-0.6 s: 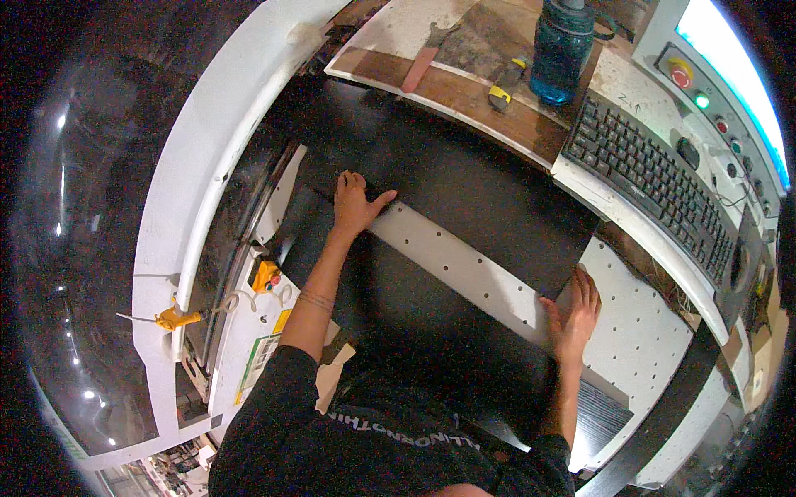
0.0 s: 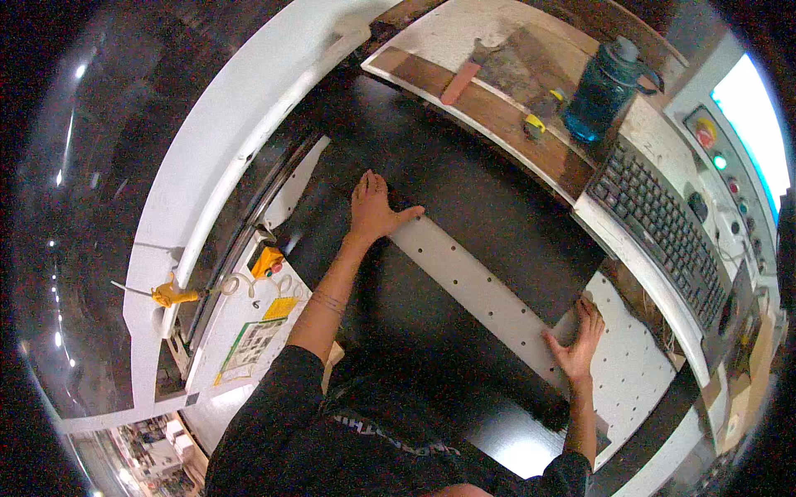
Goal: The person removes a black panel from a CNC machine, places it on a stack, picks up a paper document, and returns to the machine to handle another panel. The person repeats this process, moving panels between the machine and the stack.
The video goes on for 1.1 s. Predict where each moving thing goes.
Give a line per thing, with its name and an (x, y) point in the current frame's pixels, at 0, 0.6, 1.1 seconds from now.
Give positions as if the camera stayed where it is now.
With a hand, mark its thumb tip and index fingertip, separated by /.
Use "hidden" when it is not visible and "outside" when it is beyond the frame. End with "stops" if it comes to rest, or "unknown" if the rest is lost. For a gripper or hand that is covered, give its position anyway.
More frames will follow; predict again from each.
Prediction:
long black panel: (466, 199) (462, 195) (466, 175)
left hand: (418, 210)/(375, 175) (424, 211)/(384, 178) (405, 352)/(408, 337)
right hand: (549, 333)/(579, 302) (559, 323)/(584, 300) (584, 301)/(602, 282)

